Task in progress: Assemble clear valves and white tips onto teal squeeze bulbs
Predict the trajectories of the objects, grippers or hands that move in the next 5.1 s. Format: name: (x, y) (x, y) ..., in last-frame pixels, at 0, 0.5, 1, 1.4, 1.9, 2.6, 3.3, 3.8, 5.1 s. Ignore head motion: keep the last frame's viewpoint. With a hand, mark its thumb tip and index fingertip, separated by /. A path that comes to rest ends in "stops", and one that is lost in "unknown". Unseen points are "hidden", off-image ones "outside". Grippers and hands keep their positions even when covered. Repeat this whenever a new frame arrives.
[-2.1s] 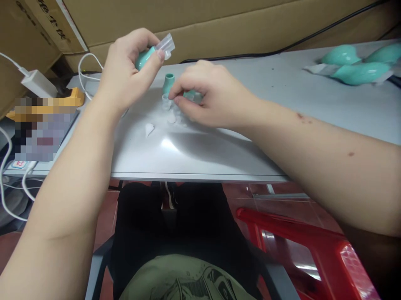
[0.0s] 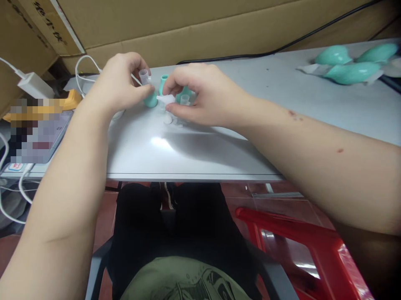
white cone tip: (167, 100) (168, 96) (171, 105) (165, 107) (153, 76) (152, 83) (163, 82) (170, 80) (173, 69)
white cone tip: (168, 118) (168, 118) (169, 127) (171, 134) (177, 128) (173, 126) stops
left hand: (154, 90)/(148, 82) (159, 69)/(154, 65) (171, 110)/(171, 111) (159, 102)/(162, 104) (149, 67)/(148, 72) (149, 80)/(150, 77) (153, 77)/(156, 71) (159, 80)/(154, 71) (176, 75)/(176, 59)
right hand: (170, 106)/(165, 102) (171, 102)/(169, 97) (178, 134)/(179, 132) (180, 130)/(181, 128) (176, 128)/(178, 129) (186, 125)/(183, 124) (183, 95)/(188, 94) (167, 77)/(194, 74) (172, 65)/(184, 68)

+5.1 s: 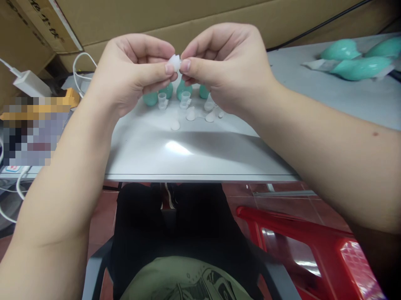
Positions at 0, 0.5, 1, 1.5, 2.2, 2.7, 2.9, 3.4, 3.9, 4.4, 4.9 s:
teal squeeze bulb with clear valve: (150, 98) (150, 98) (150, 98) (150, 98) (150, 98) (150, 98) (150, 98) (150, 98) (151, 93) (149, 79) (151, 73)
white cone tip: (175, 63) (175, 64) (175, 63) (178, 67) (176, 83) (177, 89) (181, 68) (189, 48) (188, 56) (191, 52) (191, 52)
left hand: (178, 70)/(178, 53) (178, 71)/(177, 50) (172, 70)/(177, 50) (175, 75)/(181, 58) (183, 93)/(172, 77) (181, 98)/(175, 84) (177, 73)/(183, 56) (132, 36)/(147, 18) (155, 84)/(151, 90) (169, 48)/(171, 57) (181, 65)/(176, 58)
right hand: (174, 58)/(187, 63) (177, 54)/(187, 60) (179, 57)/(187, 59) (181, 61)/(187, 64) (180, 81)/(189, 74) (179, 91)/(184, 80) (183, 58)/(190, 58) (192, 48)/(186, 44) (177, 66)/(191, 57) (185, 62)/(188, 51) (185, 58)/(191, 48)

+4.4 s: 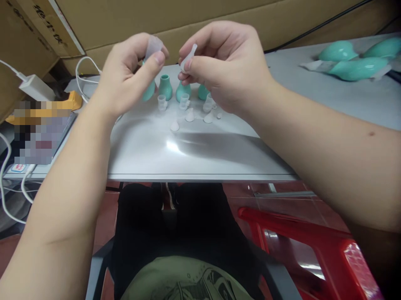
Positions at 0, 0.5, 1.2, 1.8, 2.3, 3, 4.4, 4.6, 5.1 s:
teal squeeze bulb with clear valve: (148, 83) (150, 77) (154, 85) (152, 84) (151, 86) (153, 90) (157, 94) (156, 92) (130, 61)
white cone tip: (188, 58) (188, 58) (181, 67) (181, 70) (181, 78) (181, 86) (180, 87) (180, 81) (146, 28)
left hand: (167, 54)/(169, 62) (178, 70)/(174, 62) (177, 82)/(174, 85) (178, 82)/(170, 89) (180, 90)/(170, 96) (185, 103)/(172, 102) (174, 96)/(170, 102) (173, 92)/(171, 92) (158, 54)/(146, 57)
right hand: (182, 66)/(184, 56) (182, 63)/(188, 54) (174, 70)/(183, 61) (175, 78)/(179, 64) (176, 87)/(177, 71) (177, 85)/(172, 85) (175, 96)/(179, 90) (174, 85)/(179, 83) (170, 87)/(166, 31)

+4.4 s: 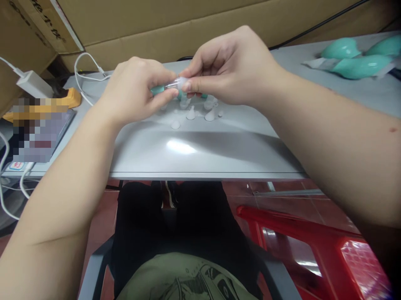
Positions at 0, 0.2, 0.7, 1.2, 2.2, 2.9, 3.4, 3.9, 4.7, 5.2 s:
teal squeeze bulb with clear valve: (159, 90) (158, 87) (133, 54) (146, 90) hidden hidden hidden hidden hidden hidden
white cone tip: (182, 83) (182, 76) (148, 19) (141, 58) hidden hidden (134, 47) stops
white cone tip: (175, 123) (175, 123) (175, 123) (177, 122) (175, 78) (167, 71) (169, 83) (172, 83) (174, 72) (174, 69)
left hand: (176, 92)/(172, 99) (175, 87)/(173, 89) (160, 47)/(148, 51) (159, 72)/(143, 73) (194, 94)/(201, 68) (188, 88)/(175, 70) (185, 103)/(173, 86) (179, 85)/(184, 80) (178, 78)/(187, 63) (176, 76)/(184, 64)
right hand: (177, 91)/(182, 85) (177, 80)/(182, 77) (172, 83)/(169, 23) (182, 121)/(173, 122) (171, 77)/(191, 73) (178, 122)/(178, 125) (178, 120)/(180, 128) (181, 81)/(175, 79) (180, 71)/(176, 70) (184, 69)/(177, 70)

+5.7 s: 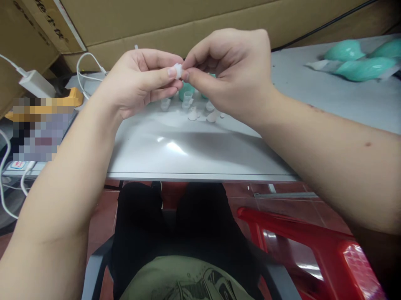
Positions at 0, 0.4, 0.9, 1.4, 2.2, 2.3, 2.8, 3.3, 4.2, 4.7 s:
white cone tip: (177, 71) (177, 71) (177, 79) (176, 86) (177, 92) (176, 86) (162, 118) (163, 121) stops
left hand: (177, 75)/(186, 64) (178, 73)/(186, 65) (180, 80)/(187, 75) (179, 88)/(182, 84) (182, 93)/(184, 89) (186, 80)/(183, 84) (164, 124)/(164, 118) (164, 129)/(167, 123) (169, 106)/(169, 96) (167, 110)/(163, 105)
right hand: (185, 71)/(182, 74) (183, 71)/(184, 74) (178, 85)/(183, 78) (176, 94)/(182, 82) (175, 105)/(188, 89) (175, 94)/(188, 83) (183, 92)/(180, 97) (185, 98)/(175, 108) (180, 111)/(176, 116) (181, 111)/(179, 116)

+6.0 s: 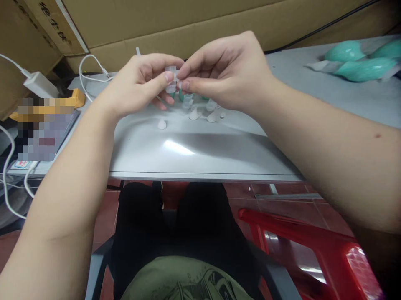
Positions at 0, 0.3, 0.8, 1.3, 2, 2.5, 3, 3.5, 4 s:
clear plastic valve: (171, 79) (172, 81) (174, 84) (174, 84) (175, 91) (176, 89) (176, 88) (178, 83) (179, 74)
left hand: (185, 76)/(189, 73) (177, 80)/(189, 75) (180, 83)/(192, 82) (180, 82)/(191, 85) (185, 88)/(189, 94) (184, 88)/(188, 96) (183, 84)/(191, 92) (191, 80)/(189, 91) (186, 78)/(186, 85)
right hand: (178, 87)/(178, 81) (182, 81)/(181, 78) (181, 81)/(179, 80) (181, 85)/(181, 82) (181, 94)/(181, 89) (179, 96)/(182, 78) (180, 97)/(180, 87) (175, 92)/(181, 84) (177, 88)/(180, 83)

